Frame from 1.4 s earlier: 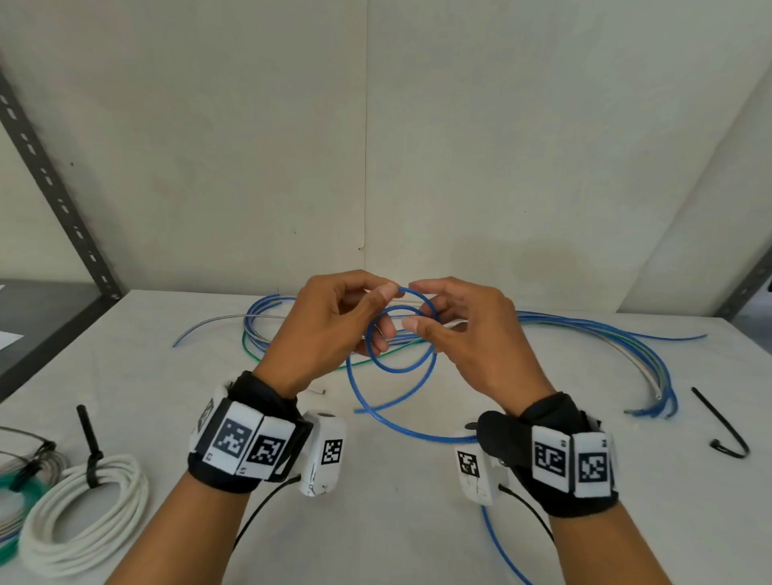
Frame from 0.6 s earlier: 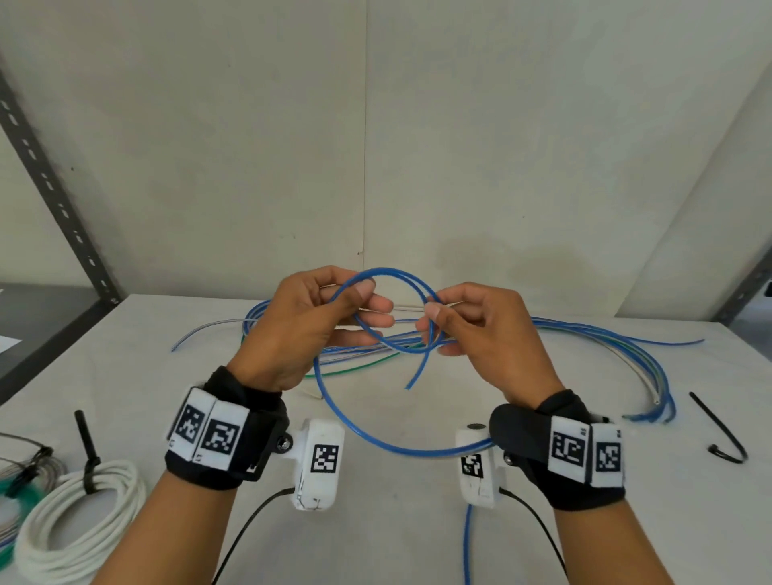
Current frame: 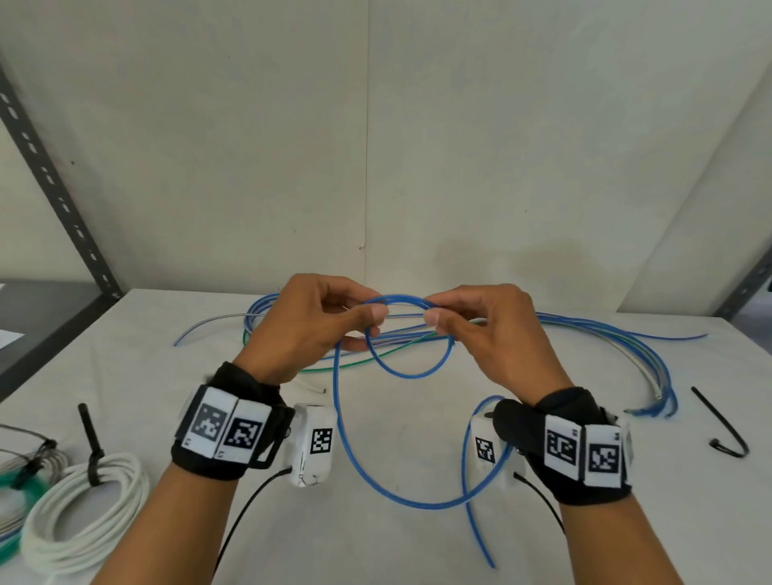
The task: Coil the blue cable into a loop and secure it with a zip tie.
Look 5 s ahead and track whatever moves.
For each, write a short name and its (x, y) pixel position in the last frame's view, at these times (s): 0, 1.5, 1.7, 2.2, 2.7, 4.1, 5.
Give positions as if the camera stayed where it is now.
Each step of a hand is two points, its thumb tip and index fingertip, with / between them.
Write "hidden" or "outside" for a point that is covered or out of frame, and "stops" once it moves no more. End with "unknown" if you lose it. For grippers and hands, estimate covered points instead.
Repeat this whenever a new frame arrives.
blue cable: (404, 356) (358, 269) (334, 258) (320, 258) (420, 330) (411, 343) (335, 263)
left hand: (381, 309)/(383, 307) (332, 256)/(344, 259) (306, 247)/(319, 251) (293, 247)/(306, 251) (383, 321)/(387, 326) (396, 281)/(415, 322) (292, 223)/(301, 262)
right hand: (429, 309)/(423, 304) (379, 331)/(370, 340) (393, 334)/(390, 348) (438, 318)/(439, 323) (485, 271)/(515, 261) (413, 313)/(410, 312) (358, 337)/(353, 334)

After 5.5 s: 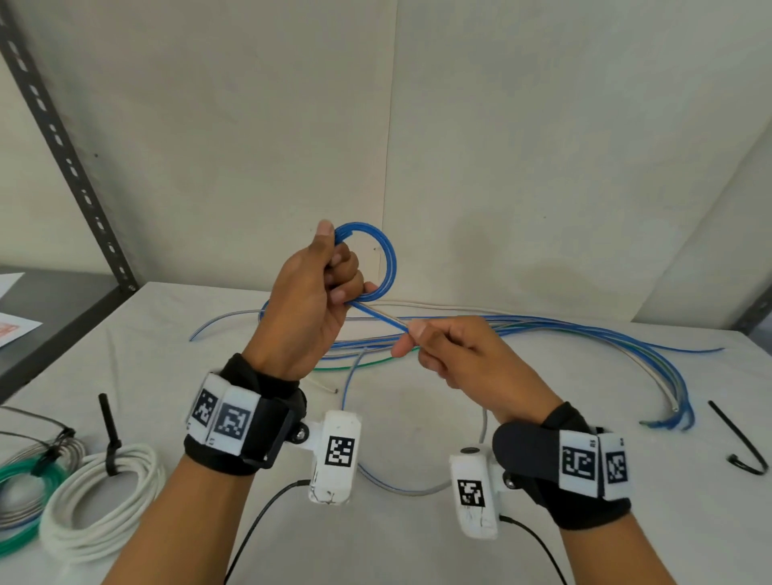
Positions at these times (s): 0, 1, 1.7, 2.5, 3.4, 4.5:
blue cable: (364, 264) (416, 284) (390, 301) (423, 287) (384, 288) (433, 270)
left hand: (323, 221)/(329, 260) (380, 242)/(413, 281) (372, 249)/(383, 291) (386, 252)/(400, 261) (350, 245)/(354, 258) (414, 286)/(418, 271)
right hand: (415, 320)/(396, 350) (439, 291)/(416, 315) (420, 326)/(407, 358) (439, 293)/(411, 308) (415, 334)/(410, 342) (450, 289)/(430, 293)

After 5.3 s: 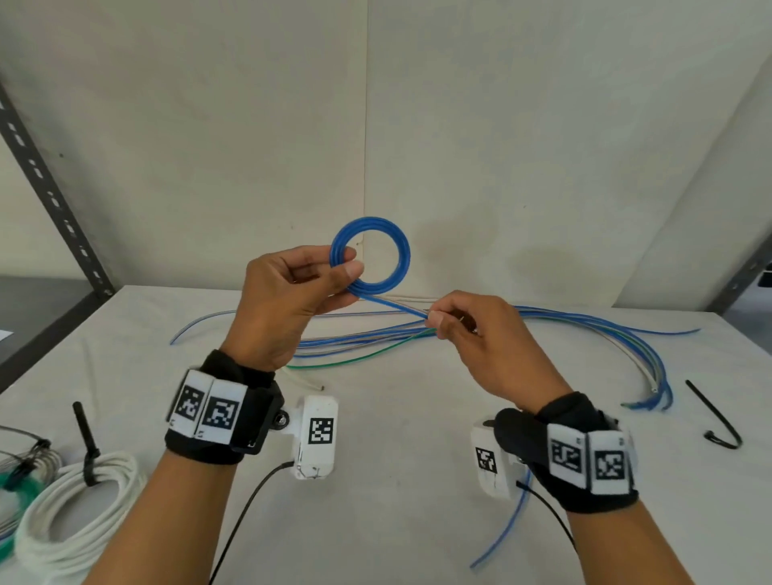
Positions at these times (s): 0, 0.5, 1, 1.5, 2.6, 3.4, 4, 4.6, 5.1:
blue cable: (370, 257) (392, 316) (387, 275) (345, 277) (400, 277) (368, 322) (409, 284) (389, 272) (348, 247)
left hand: (353, 272)/(353, 257) (373, 320)/(374, 302) (343, 242)/(367, 237) (309, 231)/(311, 250) (342, 243)/(375, 247) (341, 250)/(354, 273) (375, 257)/(393, 262) (361, 268)/(368, 267) (317, 246)/(329, 244)
right hand: (436, 316)/(431, 332) (417, 316)/(411, 316) (411, 294)/(401, 309) (393, 332)/(388, 344) (416, 292)/(391, 300) (382, 360)/(372, 350) (431, 291)/(406, 315) (412, 344)/(417, 311) (495, 267)/(452, 281)

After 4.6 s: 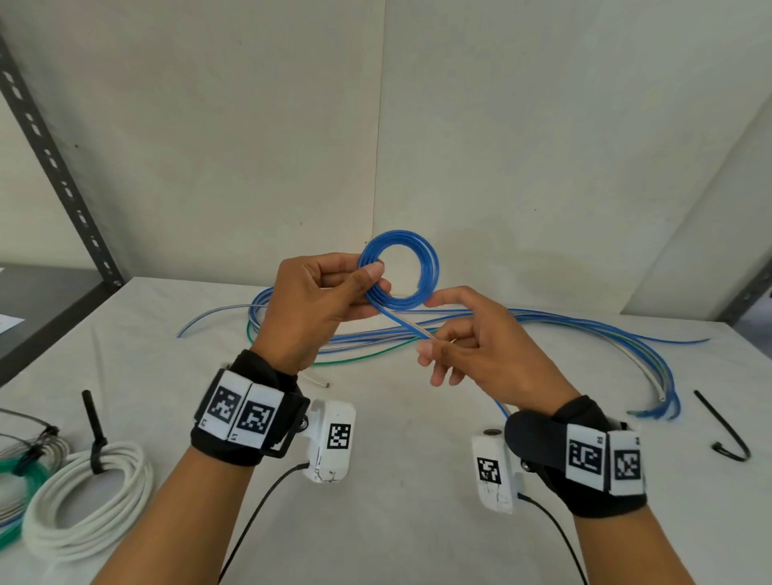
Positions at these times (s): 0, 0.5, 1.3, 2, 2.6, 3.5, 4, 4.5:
blue cable: (399, 271) (359, 245) (385, 259) (413, 271) (427, 266) (419, 310) (424, 285) (372, 238)
left hand: (372, 266)/(379, 266) (329, 243)/(340, 241) (358, 260)/(369, 260) (386, 275)/(396, 269) (392, 267)/(399, 260) (401, 323)/(409, 302) (404, 283)/(411, 272) (348, 242)/(361, 248)
right hand: (421, 344)/(426, 311) (507, 269)/(464, 282) (412, 334)/(399, 311) (455, 285)/(463, 260) (468, 276)/(480, 250) (455, 296)/(445, 263) (453, 290)/(463, 252) (444, 288)/(453, 253)

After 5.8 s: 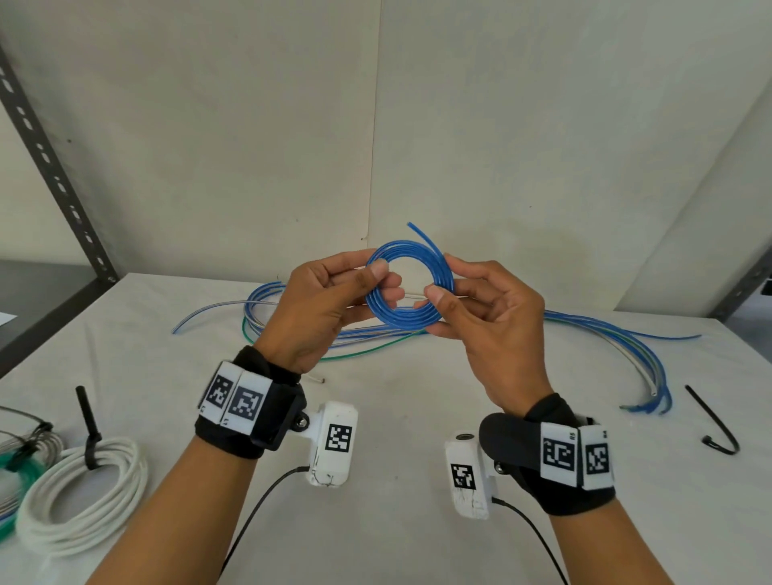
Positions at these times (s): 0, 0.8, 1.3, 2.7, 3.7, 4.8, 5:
blue cable: (409, 283) (412, 283) (410, 284) (414, 305) (422, 334) (444, 349) (505, 380)
left hand: (376, 263)/(387, 258) (376, 261)/(384, 263) (382, 271)/(384, 263) (387, 304)/(390, 294) (399, 326)/(402, 311) (438, 290)/(432, 324) (511, 328)/(509, 358)
right hand: (436, 294)/(442, 267) (440, 290)/(449, 255) (453, 286)/(452, 257) (458, 284)/(449, 261) (446, 303)/(443, 292) (459, 315)/(460, 307) (535, 342)/(528, 341)

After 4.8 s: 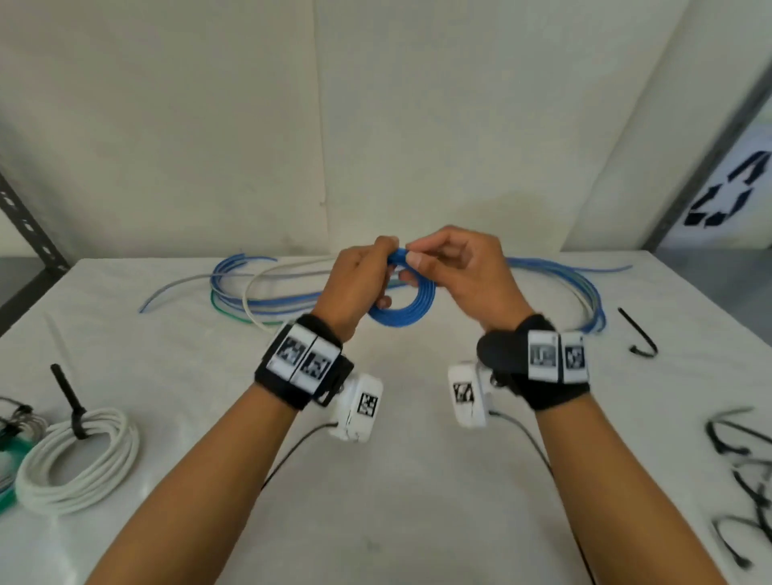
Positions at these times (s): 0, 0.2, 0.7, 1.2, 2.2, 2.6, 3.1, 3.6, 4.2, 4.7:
blue cable: (402, 291) (459, 314) (538, 387) (510, 369) (368, 283) (361, 283) (368, 281) (370, 280) (383, 291) (394, 306)
black zip tie: (741, 428) (741, 428) (737, 454) (726, 426) (391, 250) (372, 258) (377, 263) (386, 264) (400, 272) (406, 274)
left hand: (392, 238)/(389, 269) (462, 268)/(461, 295) (551, 341)/(536, 365) (513, 321)/(508, 347) (348, 240)/(363, 263) (353, 239)/(373, 246) (369, 237)/(383, 246) (378, 239)/(393, 241) (386, 251)/(398, 262) (396, 261)/(406, 276)
right hand: (413, 259)/(412, 251) (482, 278)/(477, 278) (697, 416)/(750, 420) (685, 391)/(733, 395) (378, 270)/(376, 267) (373, 272)/(369, 270) (395, 256)/(382, 289) (404, 252)/(396, 289) (407, 250)/(398, 275) (423, 251)/(416, 253)

